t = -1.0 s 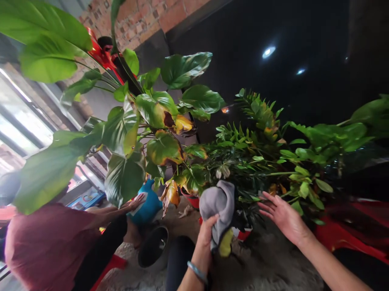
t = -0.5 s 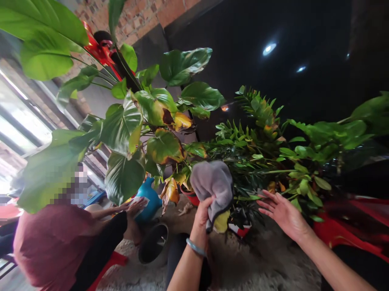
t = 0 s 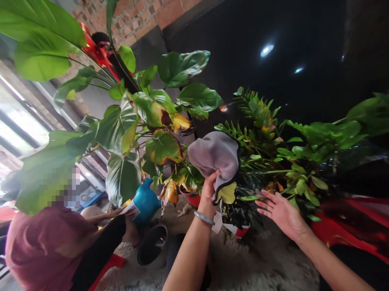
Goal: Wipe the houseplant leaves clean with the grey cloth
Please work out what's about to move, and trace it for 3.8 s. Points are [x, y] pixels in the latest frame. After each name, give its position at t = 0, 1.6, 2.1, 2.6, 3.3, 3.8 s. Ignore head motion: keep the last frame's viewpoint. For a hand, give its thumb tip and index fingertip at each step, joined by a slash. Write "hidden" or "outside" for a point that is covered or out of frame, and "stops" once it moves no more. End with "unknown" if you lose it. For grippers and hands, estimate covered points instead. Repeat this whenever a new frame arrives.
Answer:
grey cloth with yellow underside: [216, 160] [236, 202] [218, 212] [226, 216] [240, 224] [262, 177]
left hand: [223, 174]/[223, 175] [230, 210]/[225, 197] [214, 221]/[218, 217] unknown
right hand: [274, 192]/[263, 192] [273, 192]/[262, 194] [272, 193]/[263, 194] [270, 195]/[263, 195] [238, 235]/[242, 234] [262, 187]/[268, 182]

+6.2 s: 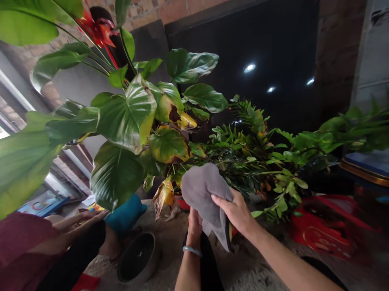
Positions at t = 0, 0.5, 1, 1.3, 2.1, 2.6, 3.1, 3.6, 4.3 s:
grey cloth with yellow underside: [207, 198] [215, 219] [217, 215] [228, 222] [216, 206] [230, 219] [257, 224] [253, 222] [255, 196]
right hand: [211, 195]/[208, 190] [217, 215]/[210, 209] [221, 208]/[215, 205] [228, 207]/[225, 208] [220, 203]/[216, 200] [233, 209]/[228, 206] [260, 203]/[256, 205] [255, 200]/[252, 201] [261, 185]/[257, 184]

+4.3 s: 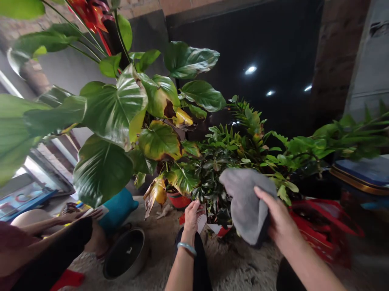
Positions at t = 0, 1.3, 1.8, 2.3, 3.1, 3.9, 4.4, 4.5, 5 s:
grey cloth with yellow underside: [247, 199] [210, 177] [195, 185] [206, 185] [238, 215] [243, 205] [244, 209] [248, 174] [250, 185]
right hand: [253, 188]/[250, 186] [217, 186]/[216, 185] [204, 193]/[200, 190] [212, 188]/[209, 187] [241, 198]/[240, 199] [247, 199]/[246, 199] [247, 197]/[247, 196] [250, 178]/[252, 176] [252, 184]/[254, 181]

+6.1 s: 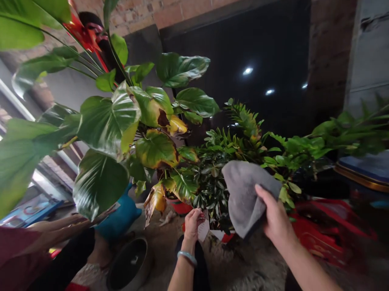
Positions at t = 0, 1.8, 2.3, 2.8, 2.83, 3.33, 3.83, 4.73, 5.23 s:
grey cloth with yellow underside: [247, 192] [211, 214] [212, 206] [226, 189] [227, 201] [244, 183] [253, 176] [235, 221] [239, 235]
right hand: [251, 186]/[250, 184] [213, 212]/[211, 211] [216, 209]/[213, 209] [229, 192]/[229, 192] [229, 196]/[229, 197] [247, 183]/[249, 184] [253, 180]/[255, 178] [238, 209]/[237, 205] [242, 220]/[242, 219]

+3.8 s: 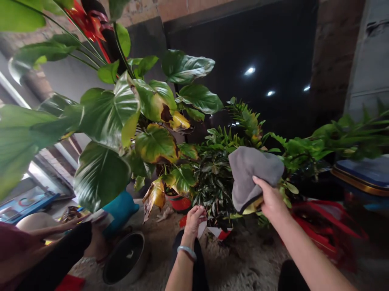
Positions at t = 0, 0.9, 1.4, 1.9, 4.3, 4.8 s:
grey cloth with yellow underside: [253, 175] [234, 217] [237, 231] [226, 240] [203, 172] [199, 178]
left hand: [206, 206]/[201, 212] [205, 205]/[201, 212] [205, 205]/[201, 212] [204, 206]/[200, 212] [201, 196]/[204, 194] unknown
right hand: [253, 178]/[255, 176] [237, 206]/[236, 202] [241, 216]/[241, 216] [231, 220]/[228, 220] [206, 177]/[208, 175] [202, 180]/[203, 177]

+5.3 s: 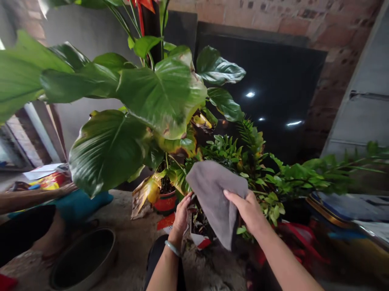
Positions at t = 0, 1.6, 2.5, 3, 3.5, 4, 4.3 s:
grey cloth with yellow underside: [216, 194] [240, 236] [222, 208] [235, 186] [240, 193] [238, 204] [235, 222]
left hand: [192, 197]/[194, 194] [255, 258]/[240, 242] [223, 213]/[208, 198] [240, 185]/[222, 172] [243, 190]/[230, 182] [239, 196]/[226, 191] [241, 215]/[232, 207]
right hand: [223, 192]/[221, 188] [237, 242]/[236, 238] [248, 201]/[246, 199] [240, 197]/[240, 195] [246, 202]/[245, 199] [244, 206]/[245, 203] [242, 206]/[244, 201]

